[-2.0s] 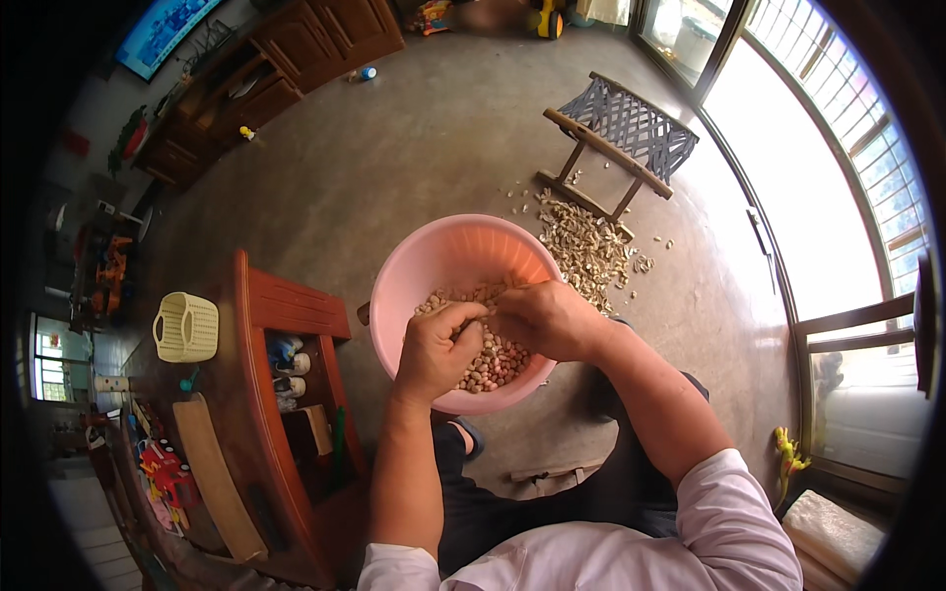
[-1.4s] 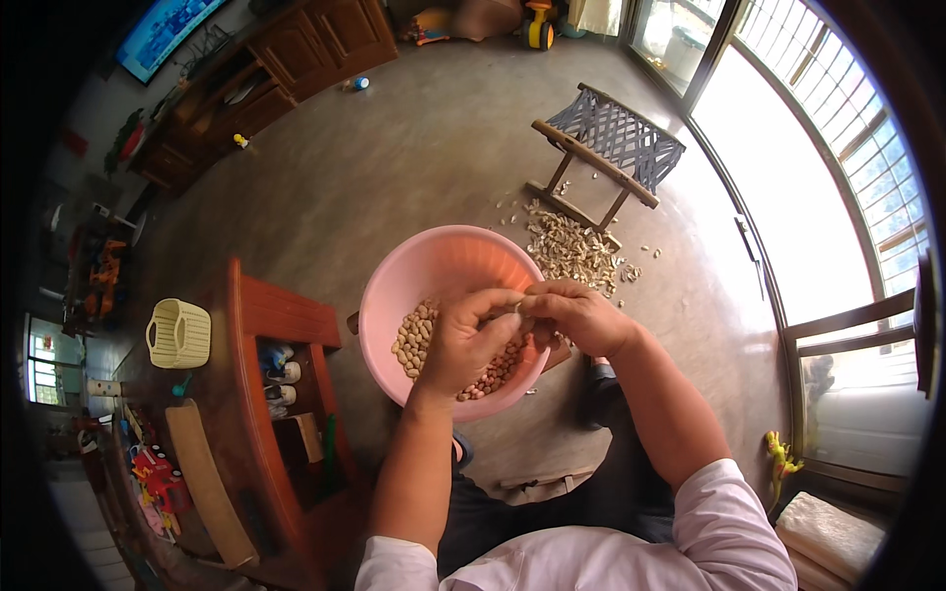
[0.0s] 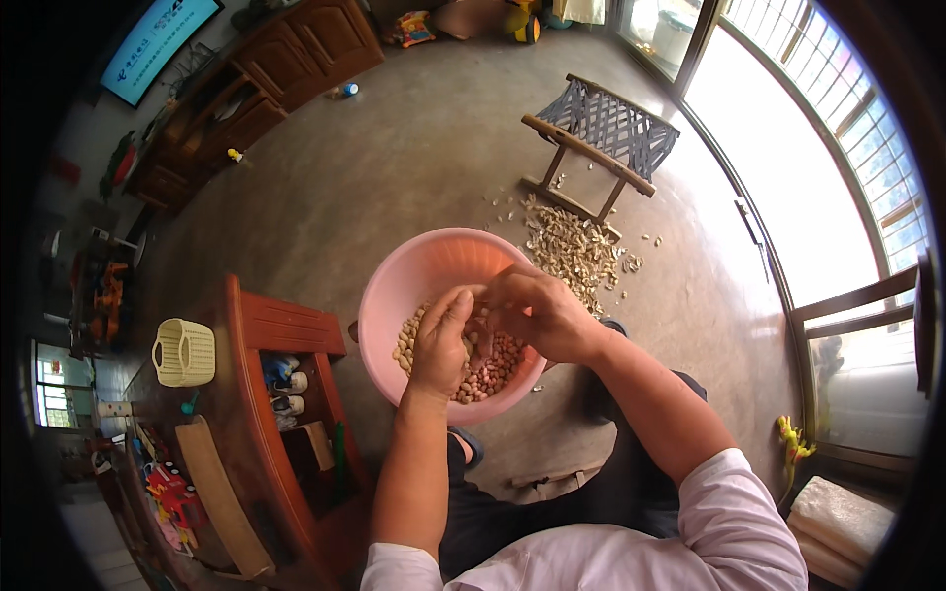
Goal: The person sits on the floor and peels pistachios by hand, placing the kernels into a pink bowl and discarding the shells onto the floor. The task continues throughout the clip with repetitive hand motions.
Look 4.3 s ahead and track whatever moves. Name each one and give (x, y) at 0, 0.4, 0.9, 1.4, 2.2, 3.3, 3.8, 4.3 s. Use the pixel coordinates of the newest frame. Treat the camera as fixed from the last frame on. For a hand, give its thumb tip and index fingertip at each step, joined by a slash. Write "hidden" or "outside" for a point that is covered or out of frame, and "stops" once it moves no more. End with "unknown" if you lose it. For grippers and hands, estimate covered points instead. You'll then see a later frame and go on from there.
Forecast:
peanut in shell: hidden (481, 303) (486, 321) (480, 320) (467, 320) hidden hidden hidden
left hand: (461, 289)/(491, 291) (478, 313)/(484, 318) (483, 327)/(483, 328) (472, 326)/(477, 327) (455, 323)/(463, 324) (465, 304)/(482, 303) (449, 296)/(471, 293) (455, 305)/(472, 305)
right hand: (498, 321)/(497, 310) (495, 323)/(498, 312) (501, 338)/(504, 327) (492, 336)/(498, 330) (477, 321)/(478, 334) (529, 285)/(536, 277) (478, 352)/(470, 332) (481, 319)/(485, 312)

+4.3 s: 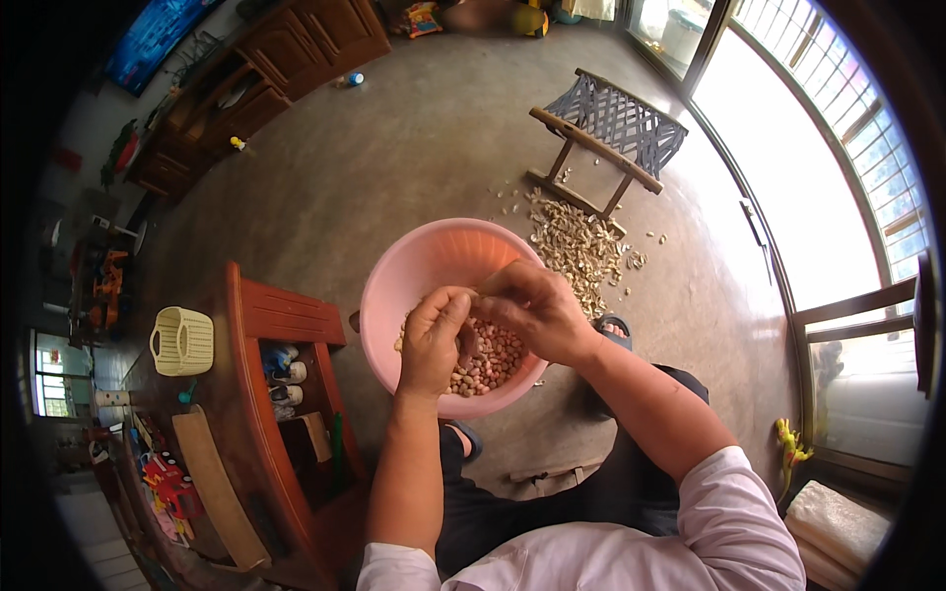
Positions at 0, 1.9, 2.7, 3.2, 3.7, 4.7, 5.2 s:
peanut in shell: (473, 298) (471, 324) (468, 333) (474, 331) (474, 335) (478, 327) (492, 321)
left hand: (461, 296)/(478, 297) (489, 324)/(478, 317) (478, 345)/(461, 337) (483, 340)/(470, 330) (484, 341)/(469, 335) (473, 335)/(474, 327) (490, 329)/(493, 328)
right hand: (487, 311)/(491, 304) (489, 321)/(483, 322) (477, 337)/(483, 350) (482, 329)/(480, 342) (483, 321)/(482, 340) (487, 334)/(491, 335) (496, 322)/(504, 332)

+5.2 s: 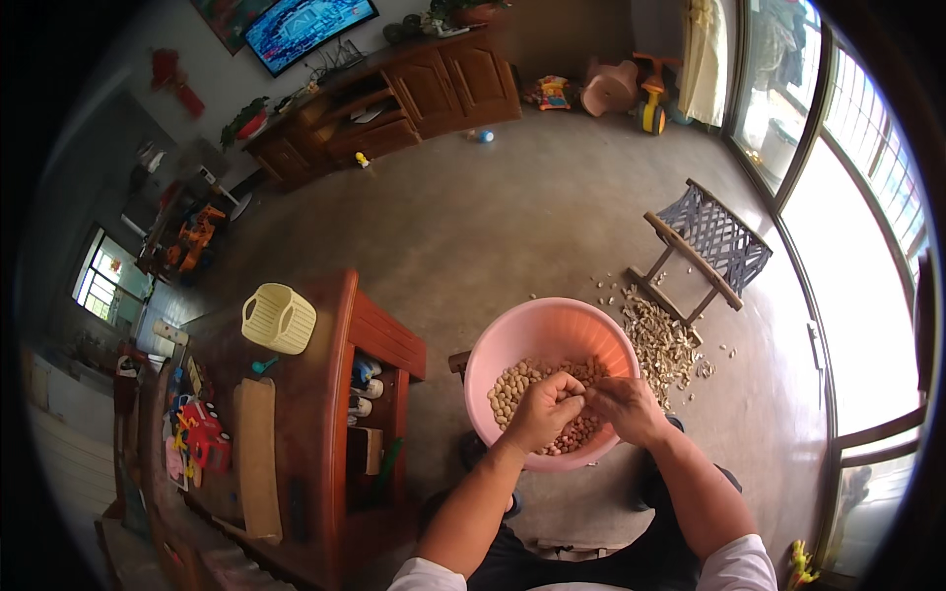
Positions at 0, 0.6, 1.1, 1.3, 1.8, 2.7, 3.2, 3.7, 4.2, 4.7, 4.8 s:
peanut in shell: (585, 393) (577, 384) (575, 382) (572, 374) (573, 375) (572, 379) stops
left hand: (581, 399)/(584, 399) (575, 388)/(576, 388) (567, 386)/(572, 384) (571, 382)/(574, 378) (567, 381)/(570, 379) (569, 385)/(574, 383) (574, 388)/(575, 386) (571, 388)/(575, 385) (565, 383)/(571, 381) (573, 394)/(579, 386) (572, 392)/(577, 386)
right hand: (590, 394)/(592, 405) (583, 382)/(588, 393) (580, 382)/(579, 385) (582, 373)/(573, 379) (588, 370)/(579, 373) (577, 381)/(585, 389) (582, 377)/(587, 388) (582, 382)/(587, 391) (584, 374)/(576, 392) (579, 381)/(579, 402) (579, 382)/(578, 403)

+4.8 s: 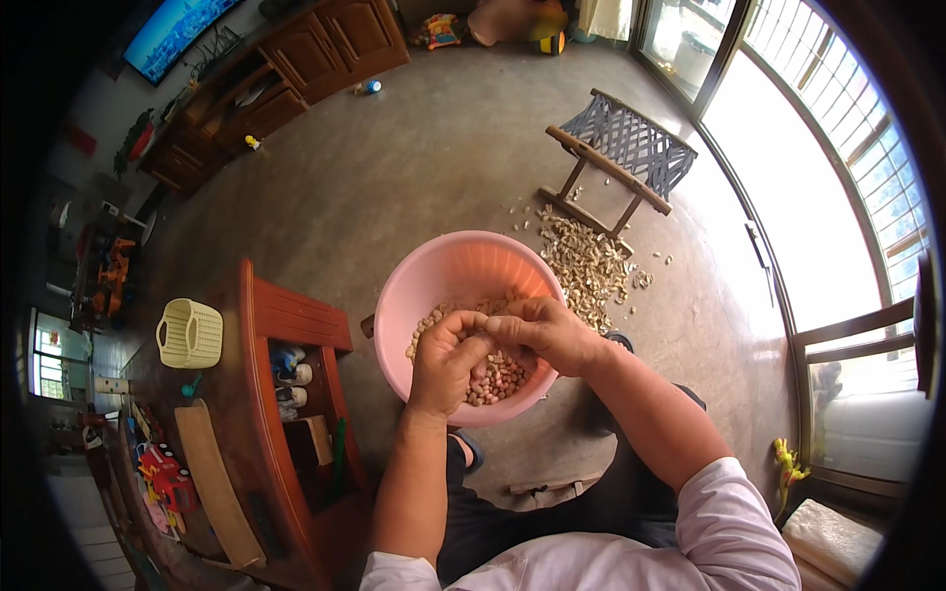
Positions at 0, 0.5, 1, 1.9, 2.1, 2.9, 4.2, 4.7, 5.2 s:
peanut in shell: (485, 328) (483, 333) (498, 335) (517, 316) (570, 298) hidden hidden hidden hidden
left hand: (489, 335)/(493, 327) (478, 332)/(483, 327) (491, 343)/(500, 340) (514, 326)/(524, 318) (565, 309)/(573, 293) (478, 367)/(477, 357) (470, 378)/(474, 364) (466, 375)/(470, 368) (466, 366)/(467, 361)
right hand: (491, 323)/(498, 346) (490, 331)/(492, 347) (513, 359)/(521, 349) (524, 334)/(535, 323) (572, 312)/(581, 296) (521, 357)/(512, 356) (521, 344)/(524, 339) (539, 318)/(539, 314) (556, 302)/(551, 295)

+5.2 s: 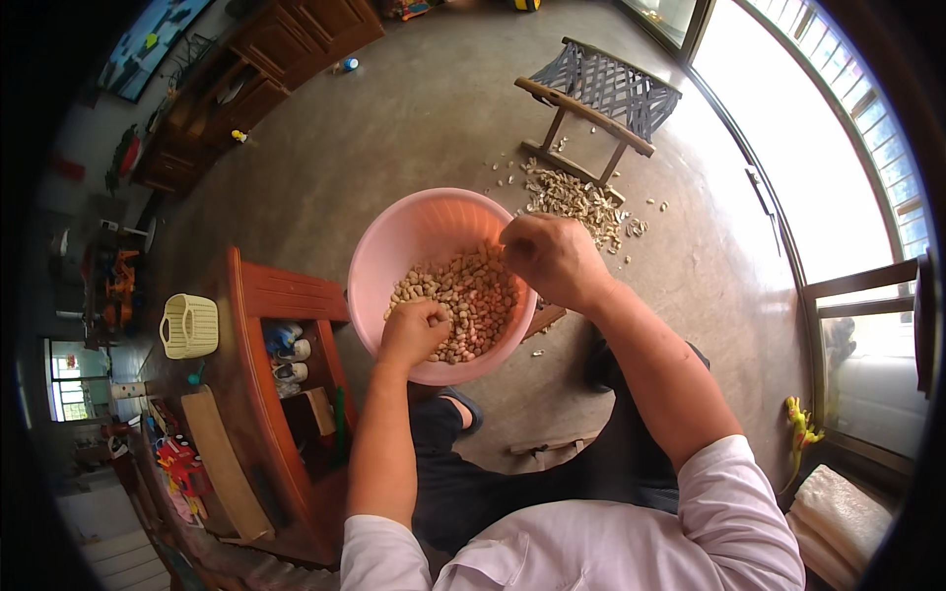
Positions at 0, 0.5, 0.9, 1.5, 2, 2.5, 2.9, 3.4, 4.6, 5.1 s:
peanut in shell: (440, 316) (431, 289) (423, 290) (460, 295) hidden hidden hidden hidden hidden hidden
left hand: (444, 325)/(445, 320) (431, 295)/(431, 291) (425, 297)/(423, 294) (450, 295)/(459, 300) (431, 285)/(428, 285) (447, 298)/(443, 288) (451, 304)/(455, 291) (453, 301)/(456, 294) (453, 296)/(455, 296) (433, 296)/(438, 289)
right hand: (517, 250)/(511, 244) (536, 240)/(530, 232) (506, 286)/(499, 279) (479, 308)/(468, 297) (561, 235)/(556, 214) (532, 257)/(527, 240) (470, 307)/(473, 303) (468, 301)/(475, 313) (462, 290)/(469, 303) (448, 285)/(451, 301)

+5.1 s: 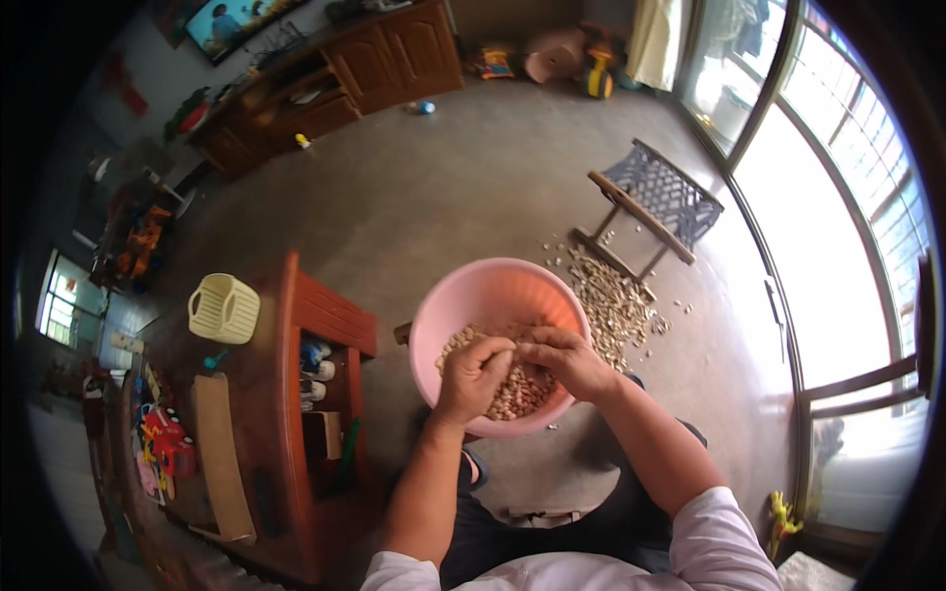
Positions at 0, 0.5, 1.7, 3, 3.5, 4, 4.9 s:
right hand: (524, 347)/(522, 361) (526, 363)/(525, 355) (524, 358)/(525, 347) (521, 367)/(519, 355) (517, 361)/(523, 347) (519, 362)/(527, 356) (520, 372)/(535, 370)

